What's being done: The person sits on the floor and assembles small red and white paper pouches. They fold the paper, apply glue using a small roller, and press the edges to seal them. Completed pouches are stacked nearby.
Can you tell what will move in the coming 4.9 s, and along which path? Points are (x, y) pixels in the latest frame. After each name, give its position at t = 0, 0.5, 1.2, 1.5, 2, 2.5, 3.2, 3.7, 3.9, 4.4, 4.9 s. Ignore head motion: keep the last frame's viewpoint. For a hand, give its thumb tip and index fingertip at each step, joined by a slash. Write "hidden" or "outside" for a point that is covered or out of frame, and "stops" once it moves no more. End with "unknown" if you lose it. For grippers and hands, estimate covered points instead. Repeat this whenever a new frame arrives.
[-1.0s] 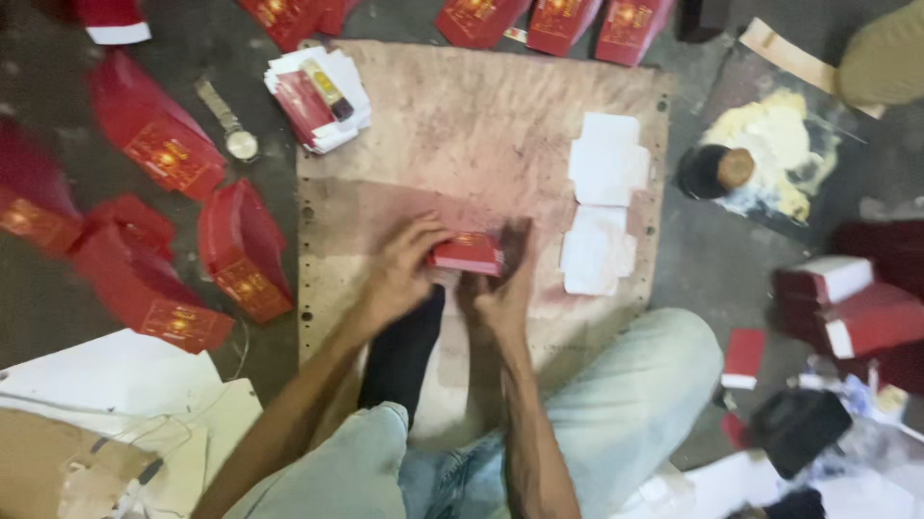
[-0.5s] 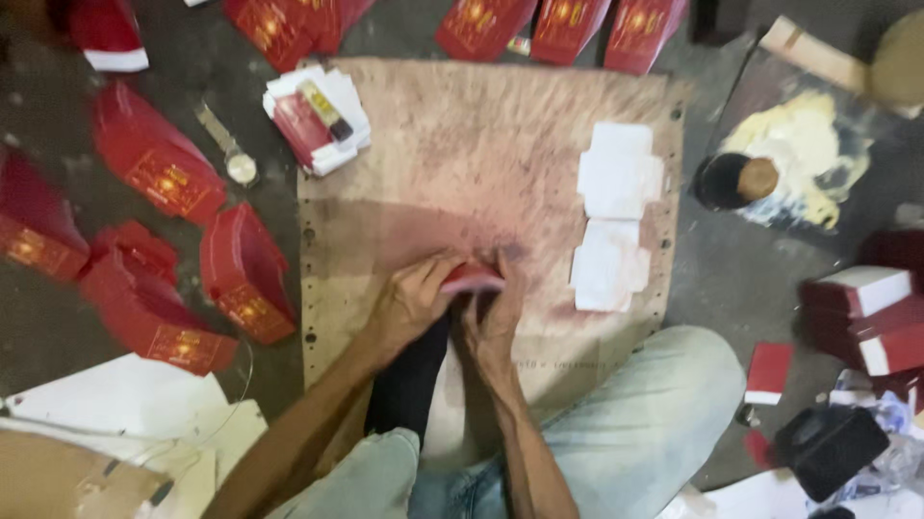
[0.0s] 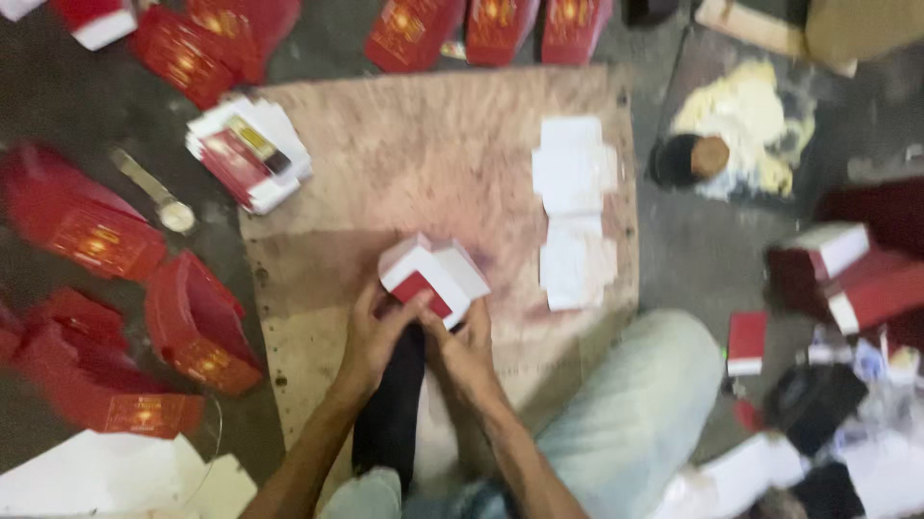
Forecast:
stack of red and white paper blanks: (432, 281) (465, 284) (506, 263) (510, 261) (550, 216) (536, 236) (527, 265) (540, 243) (536, 254) (542, 255) (530, 251)
round black glue dauber with wooden handle: (693, 159) (693, 159) (693, 159) (693, 159) (693, 159) (693, 159) (693, 159) (720, 162) (713, 162) (620, 282) (553, 243)
left hand: (420, 280)/(399, 257) (459, 315)/(464, 293) (483, 287)/(460, 275) (492, 277)/(464, 253) (522, 247)/(528, 221) (506, 266)/(509, 230) (494, 303)/(516, 284) (512, 288)/(519, 274) (521, 288)/(519, 278) (523, 284)/(516, 219) (522, 294)/(522, 224)
right hand: (430, 298)/(447, 269) (490, 298)/(491, 298) (515, 273)/(527, 268) (522, 264)/(531, 265) (550, 236)/(596, 222) (541, 250)/(589, 232) (645, 220)/(701, 201) (723, 154)/(768, 130) (723, 148)/(755, 130) (600, 270)/(630, 243) (565, 249)/(596, 219)

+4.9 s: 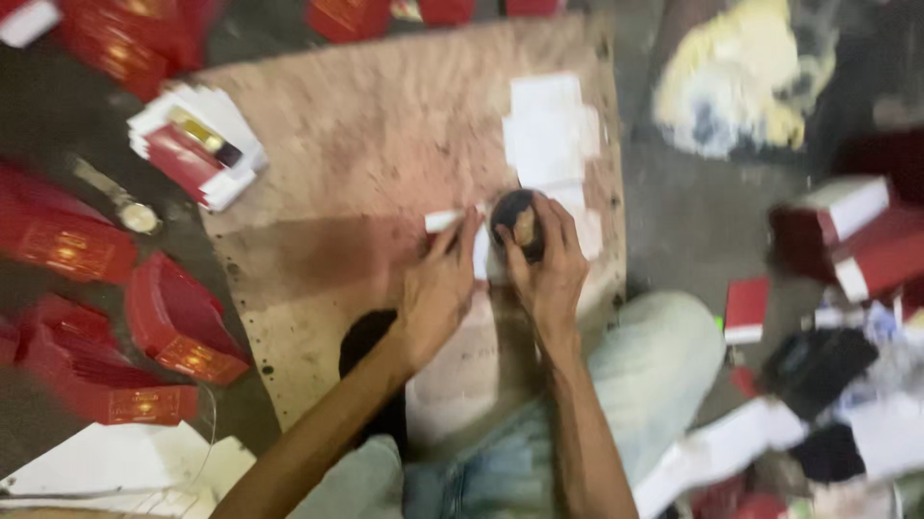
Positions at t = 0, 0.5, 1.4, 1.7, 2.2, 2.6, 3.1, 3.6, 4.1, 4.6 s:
stack of red and white paper blanks: (484, 248) (491, 246) (508, 230) (499, 227) (504, 235) (502, 246) (501, 247) (491, 246) (496, 225) (512, 260)
round black glue dauber with wooden handle: (521, 225) (588, 237) (567, 262) (522, 256) (570, 246) (613, 219) (592, 254) (558, 229) (530, 248) (697, 156)
left hand: (480, 294)/(470, 222) (487, 278)/(506, 253) (477, 276)/(469, 202) (477, 271)/(476, 199) (484, 263)/(512, 243) (479, 278)/(517, 254) (479, 276)/(516, 250) (483, 282)/(481, 205) (478, 285)/(485, 243) (481, 264)/(505, 213)
right hand: (517, 246)/(547, 212) (569, 261)/(581, 233) (531, 260)/(565, 233) (500, 249)/(532, 216) (566, 246)/(593, 215) (593, 246)/(621, 223) (563, 240)/(604, 221) (528, 230)/(580, 201) (533, 249)/(579, 224) (528, 282)/(525, 242)

